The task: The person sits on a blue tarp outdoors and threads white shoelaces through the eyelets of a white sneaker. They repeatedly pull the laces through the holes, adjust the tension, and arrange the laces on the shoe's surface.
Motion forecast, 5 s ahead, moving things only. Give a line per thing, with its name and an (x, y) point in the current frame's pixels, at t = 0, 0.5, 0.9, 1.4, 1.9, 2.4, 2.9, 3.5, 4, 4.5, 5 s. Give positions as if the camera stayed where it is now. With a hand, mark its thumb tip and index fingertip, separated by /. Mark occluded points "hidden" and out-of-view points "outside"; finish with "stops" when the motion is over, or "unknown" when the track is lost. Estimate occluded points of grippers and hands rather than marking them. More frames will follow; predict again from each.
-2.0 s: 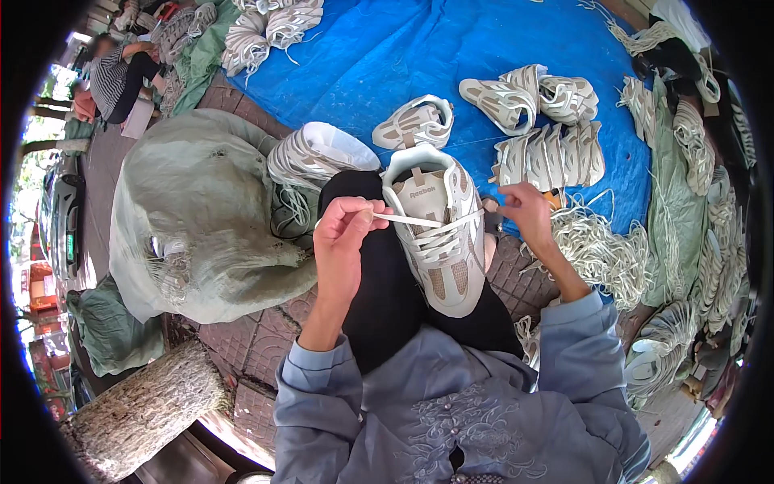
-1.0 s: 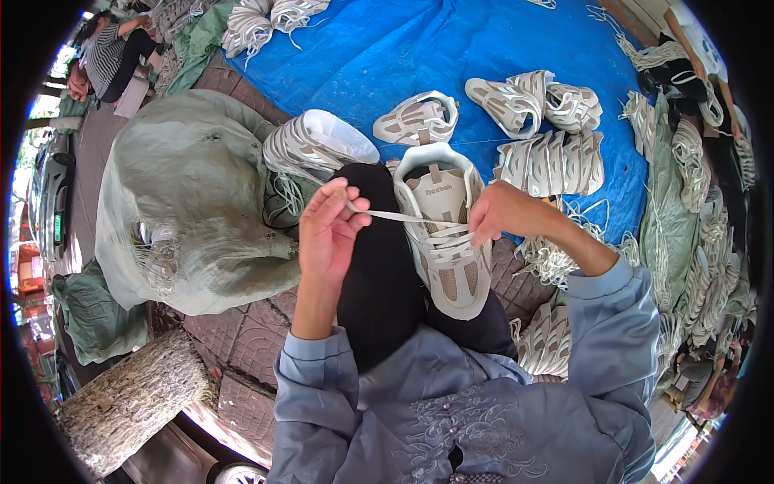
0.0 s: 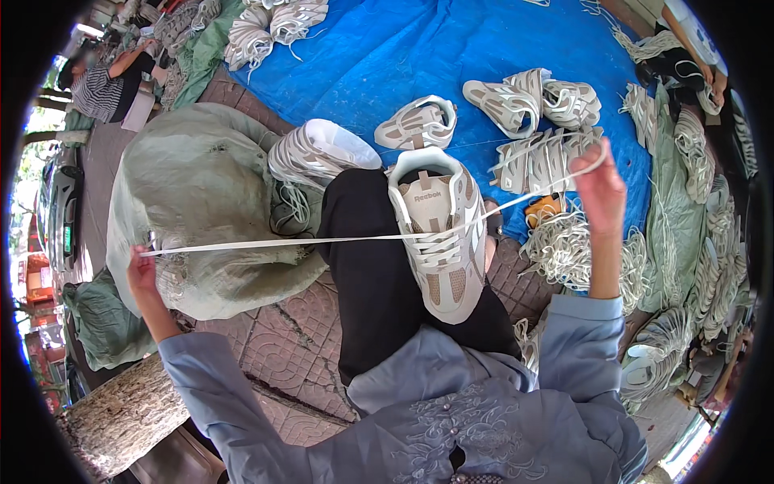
white flat shoelace: (435, 243) (439, 241) (437, 243) (440, 245) (439, 244) (436, 249) (436, 255) (439, 249) (446, 247) (450, 248) (455, 249)
left hand: (134, 250)/(134, 242) (109, 277)/(111, 270) (124, 287)/(126, 283) (208, 234)/(209, 228) (401, 241)/(404, 239) (411, 246)/(415, 240) (416, 251)/(420, 240) (414, 240)/(408, 243) (444, 213)/(441, 214) (453, 215)/(450, 219) (457, 222)/(458, 220)
right hand: (614, 173)/(601, 143) (513, 205)/(508, 202) (569, 157)/(559, 149) (707, 165)/(702, 164) (470, 229)/(460, 222) (435, 247)/(430, 249) (435, 256)/(431, 257) (460, 241)/(457, 227) (475, 238)/(474, 225) (473, 227)/(478, 226) (475, 223)/(480, 221)

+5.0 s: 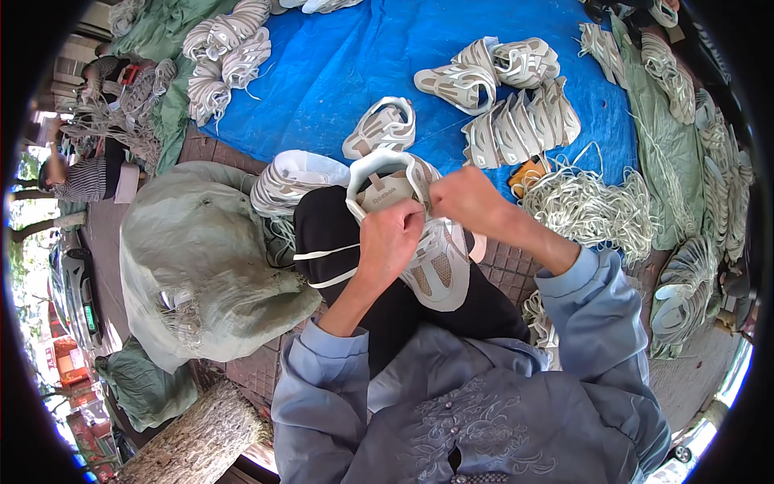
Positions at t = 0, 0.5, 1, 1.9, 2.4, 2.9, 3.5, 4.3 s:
white flat shoelace: (426, 242) (423, 242) (421, 243) (417, 244) (398, 237) (396, 233) (433, 233) (415, 236)
left hand: (419, 215)/(422, 213) (414, 212)/(416, 213) (413, 213)/(417, 212) (413, 214)/(411, 217) (373, 262)/(382, 264) (188, 249)/(187, 240) (347, 253)/(335, 237) (386, 264)/(387, 261)
right hand: (440, 212)/(445, 208) (439, 218)/(439, 212) (441, 213)/(441, 212) (437, 220)/(438, 211) (400, 266)/(401, 254) (548, 31)/(535, 34) (567, 26)/(559, 31) (576, 37)/(566, 40)

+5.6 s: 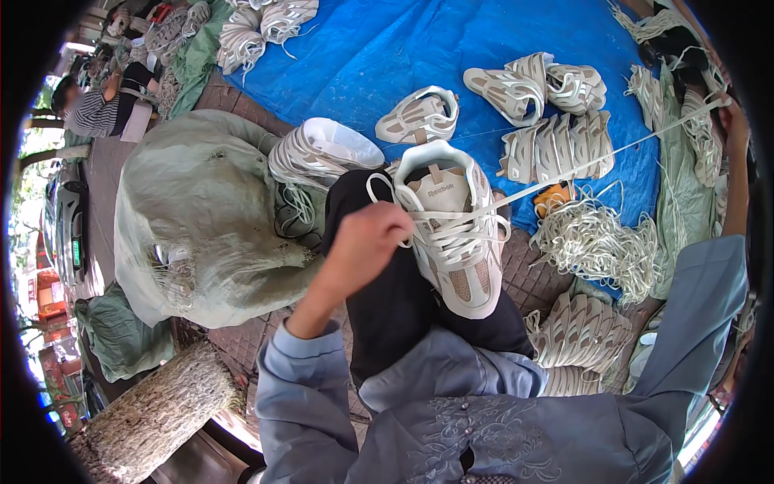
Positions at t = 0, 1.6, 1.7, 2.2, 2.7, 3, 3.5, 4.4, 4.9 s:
white flat shoelace: (455, 234) (452, 238) (454, 239) (459, 235) (458, 234) (457, 241) (455, 244) (457, 234) (438, 238)
left hand: (403, 223)/(405, 225) (435, 242)/(436, 235) (437, 241)/(438, 233) (440, 238)/(443, 236) (443, 242)/(448, 233) (452, 241)/(453, 229) (454, 236)/(454, 242) (430, 223)/(427, 216) (341, 223)/(339, 230)

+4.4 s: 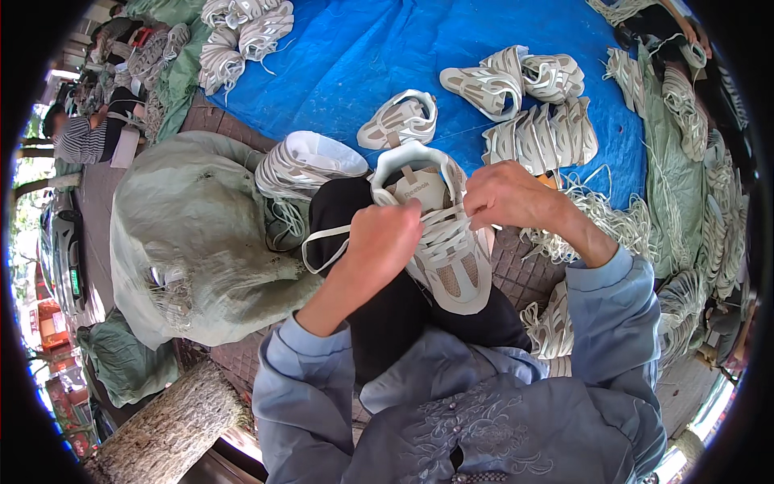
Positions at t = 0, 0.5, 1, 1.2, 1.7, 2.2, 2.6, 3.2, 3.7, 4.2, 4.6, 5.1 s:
white flat shoelace: (440, 232) (422, 238) (432, 233) (432, 233) (405, 283) (379, 310) (393, 272) (429, 248) (434, 237) stops
left hand: (412, 224)/(408, 218) (325, 232)/(324, 238) (256, 203)/(264, 194) (171, 224)/(175, 208) (92, 135)/(145, 81) (118, 131)/(186, 54) (117, 159)/(149, 116) (129, 243)/(133, 235) (94, 238)/(97, 234) (238, 201)/(246, 186) (415, 210)/(421, 185) (406, 212)/(410, 196)
right hand: (477, 227)/(485, 216) (456, 220)/(456, 214) (503, 184)/(489, 168) (567, 154)/(553, 135) unknown

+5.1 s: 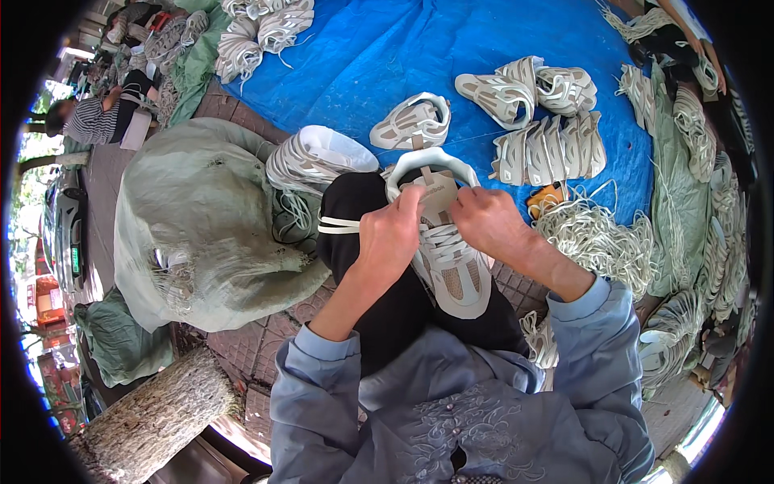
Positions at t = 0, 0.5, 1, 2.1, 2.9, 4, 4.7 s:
left hand: (417, 210)/(423, 195) (414, 216)/(414, 216) (416, 231)/(416, 231) (409, 232)/(409, 230) (410, 240)/(413, 235) (435, 258)/(437, 240) (432, 258)/(442, 242)
right hand: (466, 219)/(468, 217) (447, 220)/(449, 219) (441, 222)/(440, 223) (438, 227)/(442, 226) (441, 233)/(444, 228) (453, 216)/(448, 210) (445, 220)/(448, 215)

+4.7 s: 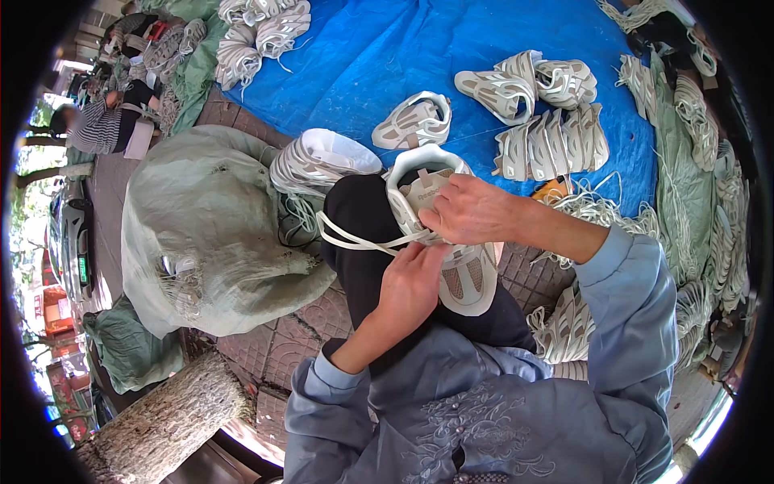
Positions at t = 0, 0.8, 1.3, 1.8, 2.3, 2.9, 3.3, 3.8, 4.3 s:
white flat shoelace: (433, 241) (445, 239) (452, 238) (448, 231) (445, 231) (447, 225) (446, 231) (456, 236) (442, 239)
left hand: (434, 257)/(444, 242) (421, 226)/(424, 219) (431, 222)/(431, 213) (239, 230)/(239, 224) (136, 301)/(134, 302) (151, 283)/(149, 281) (259, 253)/(259, 247) (431, 234)/(432, 227) (418, 235)/(418, 230)
right hand: (446, 219)/(449, 214) (452, 213)/(447, 209) (452, 205)/(455, 203) (502, 144)/(493, 145) (514, 121)/(503, 117) (711, 110)/(710, 106) (583, 128)/(575, 122) (459, 207)/(453, 203) (462, 218)/(454, 216)

